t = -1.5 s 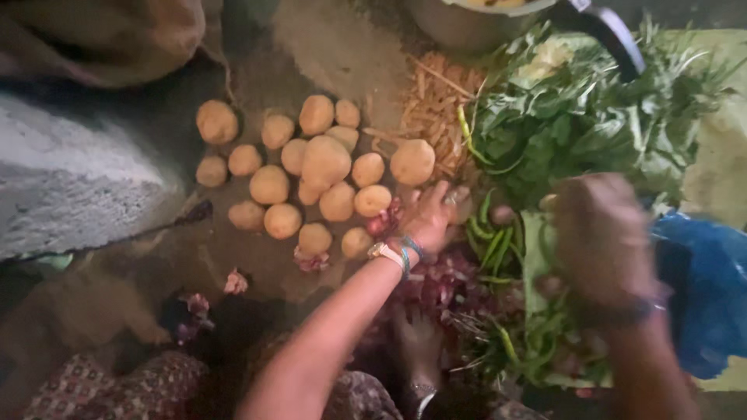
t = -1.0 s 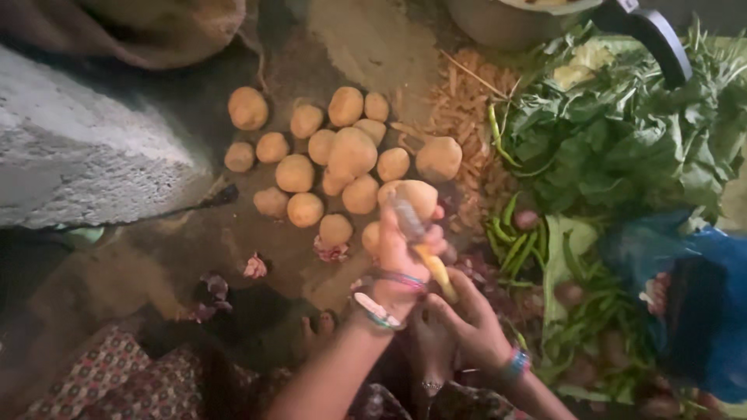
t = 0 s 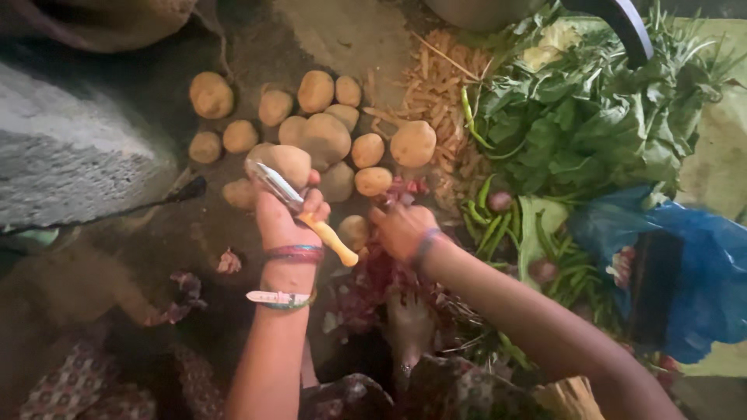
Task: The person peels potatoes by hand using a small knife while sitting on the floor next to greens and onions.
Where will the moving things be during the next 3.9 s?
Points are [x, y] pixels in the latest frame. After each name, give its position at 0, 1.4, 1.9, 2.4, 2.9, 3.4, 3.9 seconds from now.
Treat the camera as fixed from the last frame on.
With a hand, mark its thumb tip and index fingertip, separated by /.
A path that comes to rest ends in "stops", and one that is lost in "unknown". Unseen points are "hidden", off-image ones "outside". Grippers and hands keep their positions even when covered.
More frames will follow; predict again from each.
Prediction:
yellow-handled peeler: [303, 213] [425, 214] [430, 231] [402, 210] [389, 225] [407, 205] [399, 221]
medium round potato: [284, 167] [371, 193] [384, 214] [385, 228] [380, 207] [387, 206] [390, 196]
pile of red onion peels: [385, 259] [350, 288] stops
left hand: [263, 172]/[291, 173] [346, 175]/[372, 177] [372, 189]/[389, 187] [371, 193]/[392, 202] [359, 180]/[377, 183] [371, 187]/[382, 181] [369, 192]/[378, 177]
right hand: [386, 234]/[384, 219] [435, 200]/[409, 206] [428, 219]/[417, 220] [380, 254]/[404, 234] [380, 239]/[398, 228] [380, 239]/[407, 221] [390, 226]/[412, 218]

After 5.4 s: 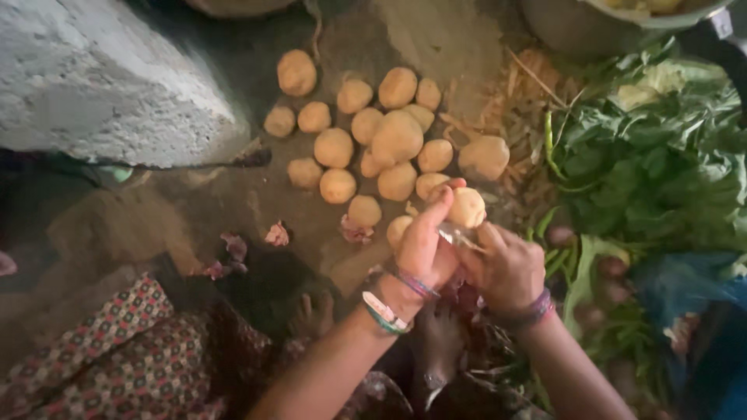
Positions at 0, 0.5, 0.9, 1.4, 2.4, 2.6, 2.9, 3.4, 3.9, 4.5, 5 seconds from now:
yellow-handled peeler: [460, 240] [460, 233] [456, 237] [471, 228] [504, 218] [493, 228] [512, 208] [512, 204] [486, 226] [504, 219] [485, 217]
medium round potato: [465, 208] [460, 205] [464, 211] [478, 202] [474, 205] [474, 200] [478, 205] [484, 205] [476, 199] [478, 204] [459, 222]
left hand: [445, 190]/[463, 181] [447, 192]/[457, 181] [453, 196]/[461, 184] [465, 190]/[472, 181] [464, 187]/[476, 173] [451, 182]/[473, 170] [465, 195]/[481, 176] [469, 196]/[479, 171] [463, 192]/[471, 171] [465, 194]/[478, 172] [446, 179]/[467, 194]
right hand: [453, 245]/[461, 230] [454, 239]/[479, 233] [452, 243]/[471, 230] [470, 235]/[491, 221] [464, 240]/[494, 225] [466, 236]/[497, 226] [461, 238]/[498, 209] [475, 233]/[506, 205] [468, 233]/[498, 228] [465, 240]/[508, 238] [445, 255]/[481, 211]

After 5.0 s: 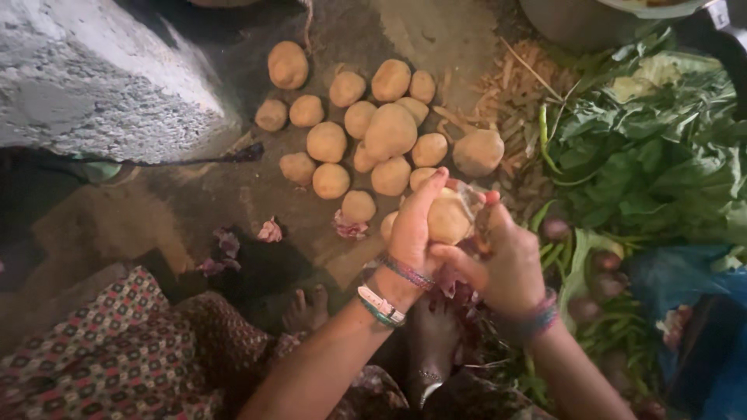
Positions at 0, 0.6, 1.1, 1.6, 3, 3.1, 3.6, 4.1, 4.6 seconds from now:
yellow-handled peeler: [475, 210] [467, 219] [466, 211] [486, 210] [496, 231] [499, 227] [506, 194] [475, 207] [473, 211]
medium round potato: [449, 216] [441, 224] [440, 215] [457, 202] hidden hidden hidden hidden hidden
small oval potato: [430, 149] [430, 149] [430, 149] [430, 149] hidden hidden [471, 194] [468, 173] [474, 173]
left hand: [437, 172]/[457, 188] [443, 182]/[457, 194] [440, 177]/[461, 186] [439, 178]/[459, 190] [439, 146]/[448, 122] [442, 156]/[448, 128] [470, 163]/[490, 172] [457, 158]/[463, 148] [464, 160]/[480, 142]
right hand: [436, 249]/[472, 204] [425, 252]/[464, 233] [430, 248]/[461, 225] [455, 226]/[461, 216] [504, 217]/[488, 208] [507, 214]/[491, 209] [470, 215]/[480, 177] [457, 208]/[475, 204] [456, 212]/[484, 211]

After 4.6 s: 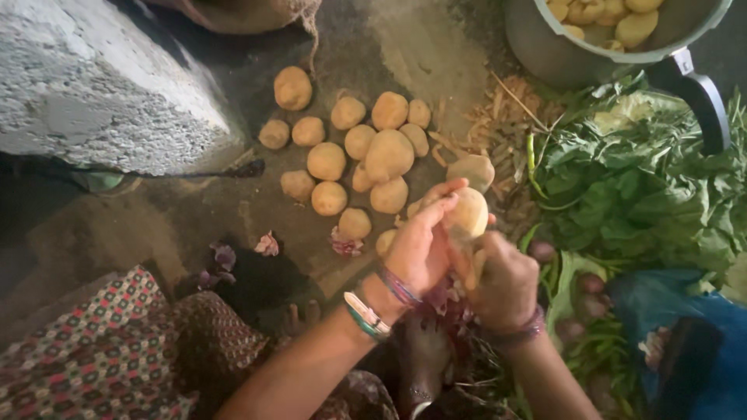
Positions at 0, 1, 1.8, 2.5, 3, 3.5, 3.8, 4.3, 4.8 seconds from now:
yellow-handled peeler: [466, 249] [490, 236] [458, 245] [486, 220] [475, 217] [493, 205] [457, 231] [446, 246] [448, 243]
small oval potato: [466, 213] [464, 220] [465, 217] [464, 217] [457, 228] [467, 211] [454, 202] [451, 215] [453, 215]
left hand: [457, 202]/[471, 185] [455, 202]/[473, 196] [455, 202]/[473, 189] [450, 200]/[463, 186] [454, 207]/[461, 194] [463, 212]/[469, 188] [446, 201]/[460, 183] [439, 199]/[449, 191] [438, 201]/[458, 194]
right hand: [449, 249]/[476, 248] [446, 253]/[480, 229] [446, 251]/[470, 234] [454, 244]/[475, 224] [442, 251]/[470, 237] [468, 230]/[488, 217] [442, 236]/[472, 236] [435, 253]/[464, 248] [436, 248]/[450, 233]

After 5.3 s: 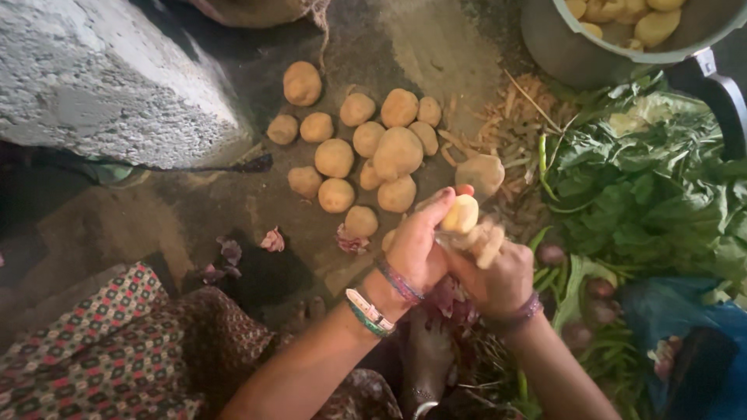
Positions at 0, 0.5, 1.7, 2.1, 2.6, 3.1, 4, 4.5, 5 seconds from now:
yellow-handled peeler: [455, 240] [479, 233] [479, 200] [454, 233] [448, 232] [446, 229] [485, 203] [484, 213] [481, 227]
small oval potato: [460, 215] [479, 202] [675, 17] stops
large potato: [397, 153] [397, 153] [449, 216] [446, 209] [440, 201] [438, 205] [443, 214] [446, 216] [440, 212]
left hand: [449, 195]/[468, 191] [474, 177]/[489, 174] [440, 172]/[459, 184] [429, 169]/[446, 186] [405, 168]/[425, 168] [418, 166]/[430, 169] [418, 172]/[451, 175] [427, 182]/[454, 195] [421, 181]/[454, 181]
right hand: [442, 246]/[457, 231] [483, 232]/[493, 230] [435, 251]/[473, 229] [431, 247]/[464, 241] [430, 249]/[454, 243] [426, 248]/[458, 224] [443, 239]/[478, 236] [440, 246]/[465, 226] [445, 240]/[469, 243]

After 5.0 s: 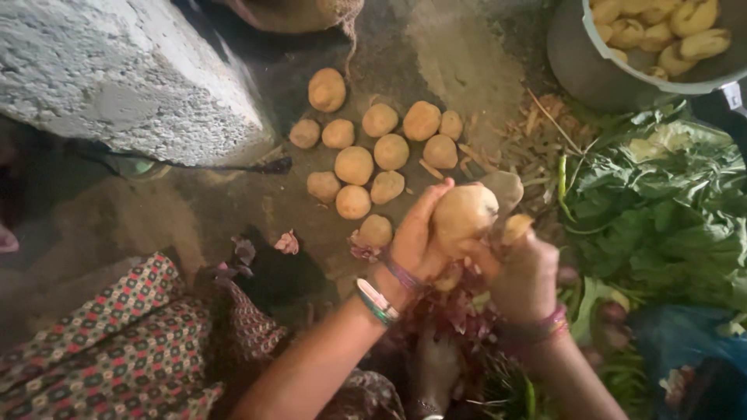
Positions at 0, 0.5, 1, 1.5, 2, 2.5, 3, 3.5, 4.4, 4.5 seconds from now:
yellow-handled peeler: [500, 233] [455, 254] [453, 247] [463, 246] [475, 232] [496, 210] [495, 216] [492, 235] [478, 240] [515, 221]
large potato: [465, 216] [468, 224] [469, 219] [454, 227] [461, 222] [462, 209] [462, 211] [458, 212] [462, 216] [470, 217]
left hand: [443, 185]/[475, 186] [454, 192]/[473, 199] [454, 189]/[474, 196] [448, 184]/[468, 200] [448, 181]/[469, 203] [437, 183]/[468, 196] [436, 184]/[463, 193] [434, 191]/[457, 193] [438, 196]/[440, 192] [450, 201]/[446, 195]
right hand: [462, 244]/[486, 249] [453, 263]/[477, 256] [459, 256]/[479, 244] [439, 265]/[468, 240] [440, 266]/[467, 234] [442, 253]/[487, 231] [445, 248]/[485, 230] [446, 252]/[475, 240] [460, 245]/[472, 246] [490, 234]/[488, 233]

